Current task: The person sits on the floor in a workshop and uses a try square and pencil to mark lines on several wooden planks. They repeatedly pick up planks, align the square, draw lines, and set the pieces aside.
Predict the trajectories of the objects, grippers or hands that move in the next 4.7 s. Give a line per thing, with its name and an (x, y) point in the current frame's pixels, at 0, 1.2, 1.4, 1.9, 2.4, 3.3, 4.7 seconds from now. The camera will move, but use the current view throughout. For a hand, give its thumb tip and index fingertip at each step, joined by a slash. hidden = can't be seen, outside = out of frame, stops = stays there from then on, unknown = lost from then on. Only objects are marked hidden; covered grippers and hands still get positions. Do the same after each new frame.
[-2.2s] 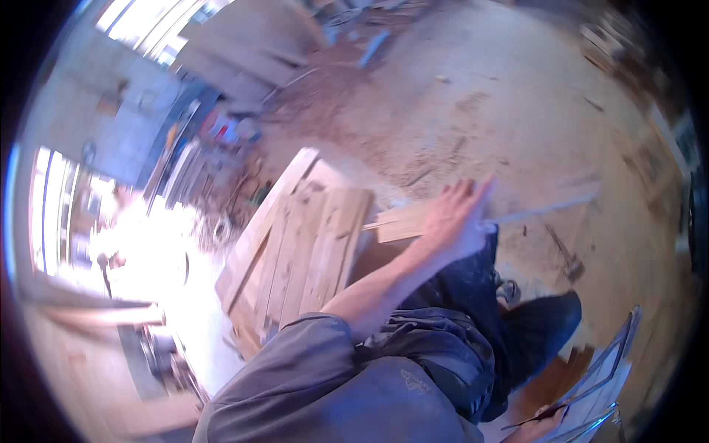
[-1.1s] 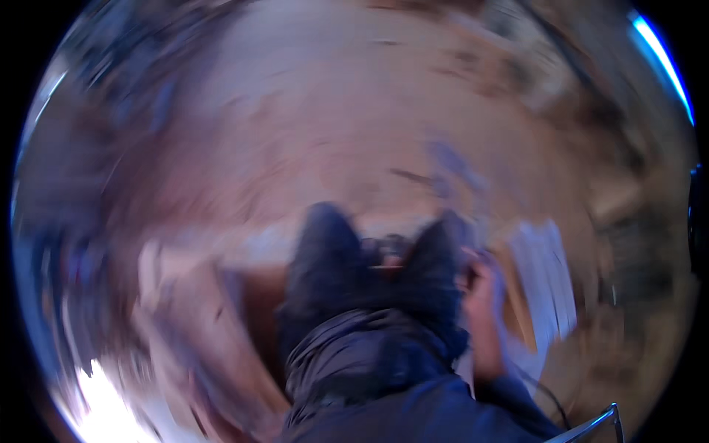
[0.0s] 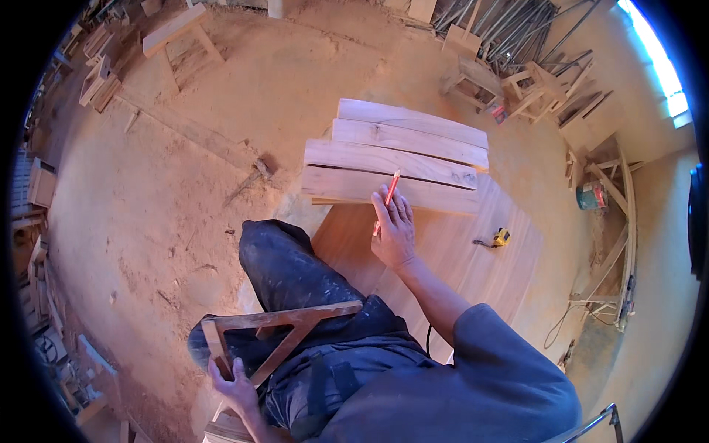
triangular try square: (277, 334) (253, 352) (256, 368) (282, 354) (285, 351) (255, 323) (264, 309)
red pencil: (388, 202) hidden hidden (324, 228) (278, 220) (260, 205) (273, 276)
wooden plank with tenon: (390, 189) (308, 191) (273, 298) (251, 345) (254, 343) (245, 330) (246, 311)
left hand: (236, 360)/(212, 353) (215, 379)/(192, 375) (214, 392)/(189, 384) (245, 373)/(216, 356) (244, 370)/(221, 349) (245, 344)/(220, 332) (250, 340)/(225, 321)
right hand: (379, 223)/(375, 195) (309, 191)/(310, 171) (283, 304)/(279, 285) (316, 266)/(311, 238) (274, 249)/(273, 230) (270, 242)/(270, 206) (279, 288)/(265, 273)

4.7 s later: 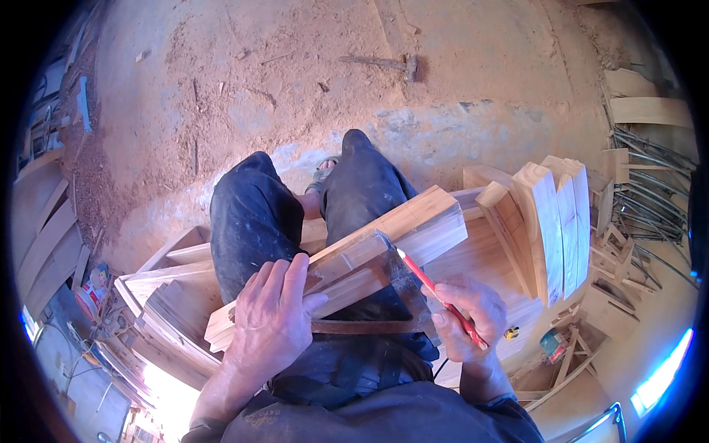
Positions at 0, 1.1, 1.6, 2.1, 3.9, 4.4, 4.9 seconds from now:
triangular try square: (371, 288) (375, 287) (374, 287) (375, 287) (405, 279) stops
red pencil: (441, 297) (449, 292) (445, 293) (447, 295) (487, 293) (478, 286) (476, 284)
wooden plank with tenon: (341, 266) (347, 264) (349, 264) (350, 264) (362, 267) stops
left hand: (316, 298)/(303, 258) (319, 296)/(309, 257) (319, 296)/(310, 257) (320, 297)/(310, 257) (350, 287)/(342, 248) (348, 285)/(341, 246) (346, 283)/(340, 248)
right hand: (432, 310)/(438, 288) (443, 313)/(451, 292) (444, 313)/(447, 289) (451, 317)/(448, 292) (495, 323)/(489, 301) (484, 309)/(486, 285) (479, 304)/(483, 282)

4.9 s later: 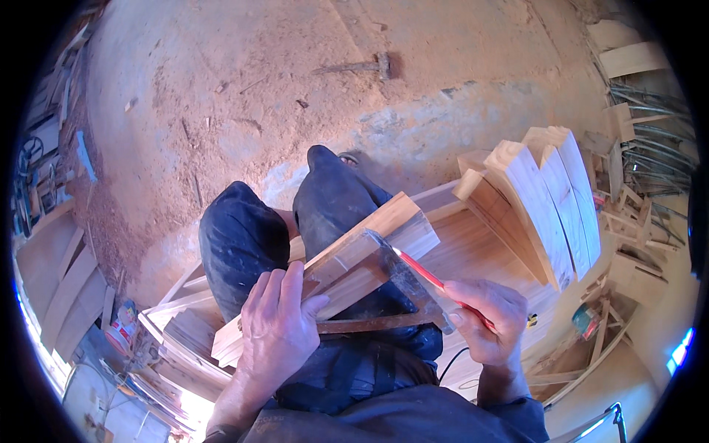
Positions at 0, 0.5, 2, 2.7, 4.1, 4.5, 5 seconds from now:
triangular try square: (370, 286) (363, 283) (296, 140) (276, 311) (309, 315) (298, 311) (291, 384)
red pencil: (442, 288) (451, 270) (376, 176) (351, 329) (550, 214) hidden hidden
wooden plank with tenon: (328, 277) (334, 279) (197, 398) hidden hidden hidden (195, 385)
wooden plank with tenon: (532, 213) (532, 213) (532, 213) (532, 213) (515, 227) (569, 233) (327, 268)
left hand: (315, 297)/(300, 266) (314, 290)/(297, 253) (212, 384)/(200, 390) (232, 322)/(198, 304) (252, 320)/(223, 300) (238, 322)/(210, 302) (241, 368)/(191, 350)
right hand: (449, 309)/(448, 287) (449, 307)/(450, 286) (405, 202)/(403, 170) (352, 343)/(353, 332) (505, 241)/(539, 219) (575, 250)/(584, 222) (409, 336)/(407, 218)

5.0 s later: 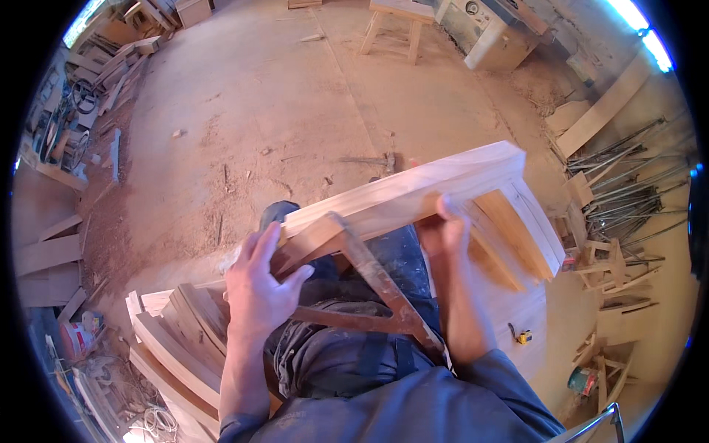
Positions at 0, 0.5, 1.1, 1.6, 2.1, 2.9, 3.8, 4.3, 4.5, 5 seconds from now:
triangular try square: (349, 282) (340, 284) (340, 275) (345, 226) (376, 249) (366, 264) stops
red pencil: hidden hidden (416, 199) hidden hidden (461, 220) (452, 233) stops
wooden plank with tenon: (382, 205) (364, 223) (343, 254) (331, 260) (341, 240) (375, 219) (384, 218) (387, 216) stops
left hand: (301, 271)/(273, 227) (300, 286)/(283, 235) (296, 258)/(285, 229) (294, 202)/(291, 203) (337, 220)/(327, 205) (331, 237)/(316, 212) (325, 233)/(323, 212) (331, 233)/(323, 214) stops
right hand: (440, 197)/(426, 170) (399, 230)/(381, 199) (416, 217)/(415, 202) (424, 201)/(412, 187) (411, 194)/(402, 182) (451, 230)/(455, 215) (458, 240)/(445, 243) (460, 236)/(447, 231) (459, 238)/(449, 233) (455, 240)/(449, 234)

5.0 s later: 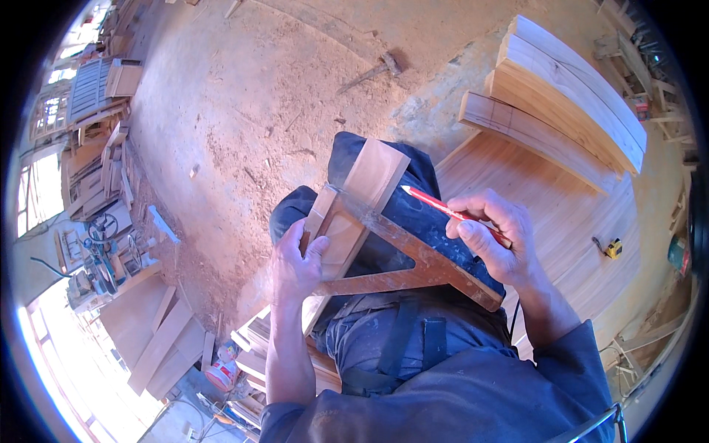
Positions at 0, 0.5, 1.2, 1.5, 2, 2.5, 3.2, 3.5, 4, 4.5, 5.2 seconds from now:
triangular try square: (385, 248) (386, 248) (382, 248) (374, 262) (393, 237) (395, 232) (393, 233) (393, 234) (382, 231) (435, 131) (299, 125)
red pencil: (455, 215) (443, 214) (443, 239) (461, 228) (467, 209) (462, 204) (431, 191) (403, 177) (442, 206) hidden hidden
wooden plank with tenon: (347, 234) (347, 234) (346, 234) (344, 234) (348, 230) (349, 228) (347, 228) (348, 228) (346, 229) (333, 244) (290, 303)
left hand: (325, 239)/(311, 223) (325, 240)/(311, 223) (325, 241)/(312, 224) (318, 250)/(306, 236) (329, 226)/(316, 206) (331, 223)/(318, 198) (331, 225)/(323, 199) (332, 225)/(325, 199) (327, 230)/(307, 203) (317, 260)/(288, 239) (301, 288)/(258, 275)
right hand: (460, 227)/(454, 210) (446, 226)/(440, 207) (434, 245)/(437, 238) (459, 242)/(453, 227) (465, 219)/(458, 205) (462, 212)/(457, 194) (431, 204)/(423, 183) (405, 192)/(397, 176) (444, 245)/(440, 221) (520, 193)/(513, 170) (404, 182)/(398, 147)

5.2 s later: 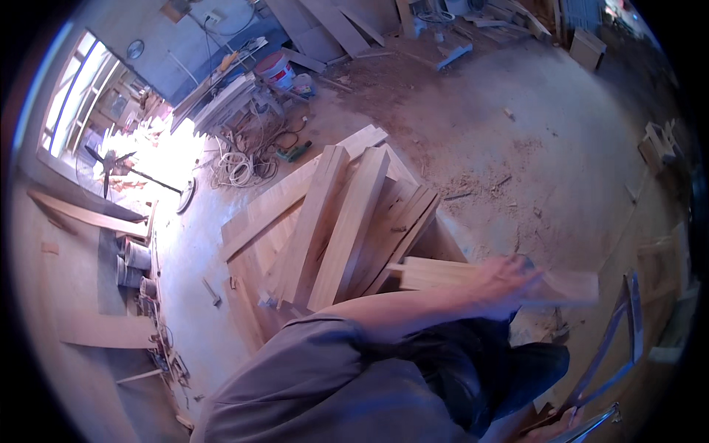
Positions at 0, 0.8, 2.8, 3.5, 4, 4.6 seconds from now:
triangular try square: (607, 346) (571, 327) (484, 331) (485, 333) (521, 376) (506, 309)
wooden plank with tenon: (493, 281) (348, 219) hidden hidden hidden hidden
wooden plank with knot: outside outside outside outside (599, 433) (549, 343)
left hand: (513, 304)/(535, 269) (358, 247)/(361, 215) (493, 292)/(511, 273) (490, 292)/(508, 272) (540, 330)/(561, 309) (507, 259)/(513, 232)
right hand: (570, 395)/(576, 387) (553, 386)/(560, 374) outside outside (586, 438)/(596, 432) (560, 366)/(570, 353)

